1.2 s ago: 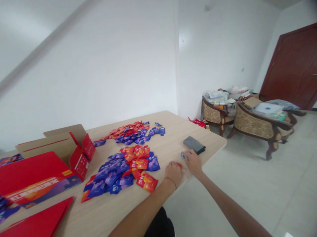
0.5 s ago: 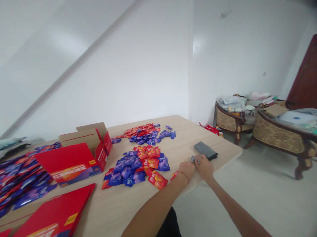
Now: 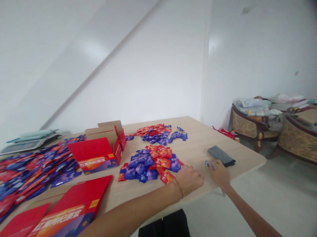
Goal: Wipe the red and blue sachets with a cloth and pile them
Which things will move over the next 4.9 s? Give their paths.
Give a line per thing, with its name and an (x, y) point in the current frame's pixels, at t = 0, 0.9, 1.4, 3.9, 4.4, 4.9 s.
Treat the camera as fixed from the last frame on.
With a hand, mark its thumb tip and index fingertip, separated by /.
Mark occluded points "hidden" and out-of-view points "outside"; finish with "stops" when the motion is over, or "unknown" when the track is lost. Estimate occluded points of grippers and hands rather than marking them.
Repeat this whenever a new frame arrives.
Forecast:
red sachet: (181, 165) (165, 152) (168, 151) stops
left hand: (199, 180)/(197, 181) (161, 150)/(164, 149) (172, 184)/(176, 178) unknown

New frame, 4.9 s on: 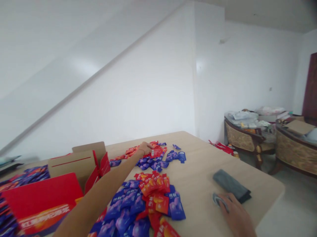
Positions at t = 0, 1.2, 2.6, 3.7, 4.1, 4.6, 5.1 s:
small grey wiping cloth: (219, 200) (219, 198) (208, 205) (213, 194) (231, 191) (221, 201) (200, 230)
red sachet: hidden (202, 217) (208, 224) (210, 235) (205, 217) (208, 221) (206, 215)
right hand: (221, 202)/(217, 197) (223, 200)/(219, 194) (211, 205)/(209, 205) (215, 194)/(213, 193) (234, 191)/(229, 187) (222, 202)/(216, 197) (202, 233)/(203, 236)

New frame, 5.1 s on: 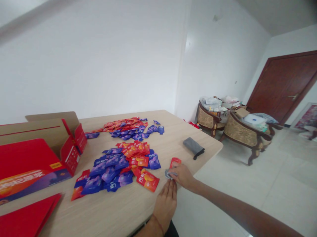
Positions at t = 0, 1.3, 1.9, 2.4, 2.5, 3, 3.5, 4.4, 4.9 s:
small grey wiping cloth: (169, 174) (176, 156) (183, 155) stops
red sachet: (174, 165) (176, 169) (175, 163) hidden hidden hidden (145, 150) stops
left hand: (172, 193)/(175, 183) (173, 195)/(176, 185) (183, 174)/(178, 165) unknown
right hand: (170, 175)/(171, 177) (176, 155)/(174, 156) (186, 155)/(184, 154) stops

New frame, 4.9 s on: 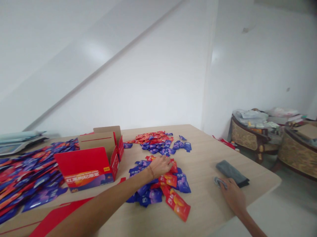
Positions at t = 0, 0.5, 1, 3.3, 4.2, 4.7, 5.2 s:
red sachet: hidden hidden hidden (158, 134) (155, 175) (152, 229) (152, 236)
left hand: (169, 165)/(168, 166) (165, 169)/(164, 170) (162, 162)/(162, 163) (155, 131)/(153, 130) unknown
right hand: (223, 182)/(220, 180) (222, 182)/(220, 180) (223, 182)/(220, 181) (221, 185)/(219, 182) (222, 183)/(220, 181) (224, 183)/(223, 181) (214, 181)/(214, 177)

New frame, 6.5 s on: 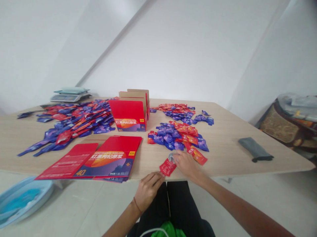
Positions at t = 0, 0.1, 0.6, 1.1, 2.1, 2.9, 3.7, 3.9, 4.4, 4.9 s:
small grey wiping cloth: (172, 158) (176, 156) (163, 168) (175, 156) (187, 158) (187, 158) (187, 159) (187, 159) (175, 158) (166, 161)
left hand: (162, 183)/(166, 179) (161, 183)/(166, 179) (162, 182)/(167, 179) (161, 182)/(166, 178) (162, 179)/(164, 179) (162, 181)/(164, 180) (157, 172)/(158, 169) (160, 169)/(160, 167) (160, 183)/(166, 180) (160, 182)/(164, 180)
right hand: (175, 159)/(172, 160) (178, 155)/(176, 156) (166, 168)/(165, 170) (178, 154)/(177, 156) (188, 158)/(186, 155) (188, 158)/(185, 155) (188, 159)/(186, 156) (188, 159)/(186, 156) (177, 159)/(173, 156) (170, 163)/(168, 163)

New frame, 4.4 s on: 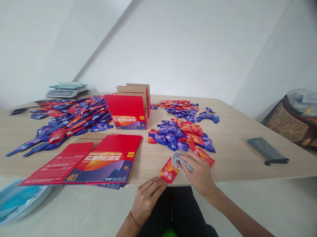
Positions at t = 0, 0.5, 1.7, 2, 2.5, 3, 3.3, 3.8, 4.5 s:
small grey wiping cloth: (180, 161) (169, 163) (217, 144) (225, 151) stops
red sachet: (170, 170) (168, 173) (174, 169) (180, 163) (168, 165) hidden hidden hidden (171, 106)
left hand: (163, 191)/(169, 186) (163, 188)/(167, 186) (170, 186)/(173, 181) (182, 170)/(181, 163) (184, 168)/(177, 167) unknown
right hand: (182, 162)/(177, 158) (174, 165)/(171, 165) (217, 143)/(214, 142) (227, 149)/(225, 149) stops

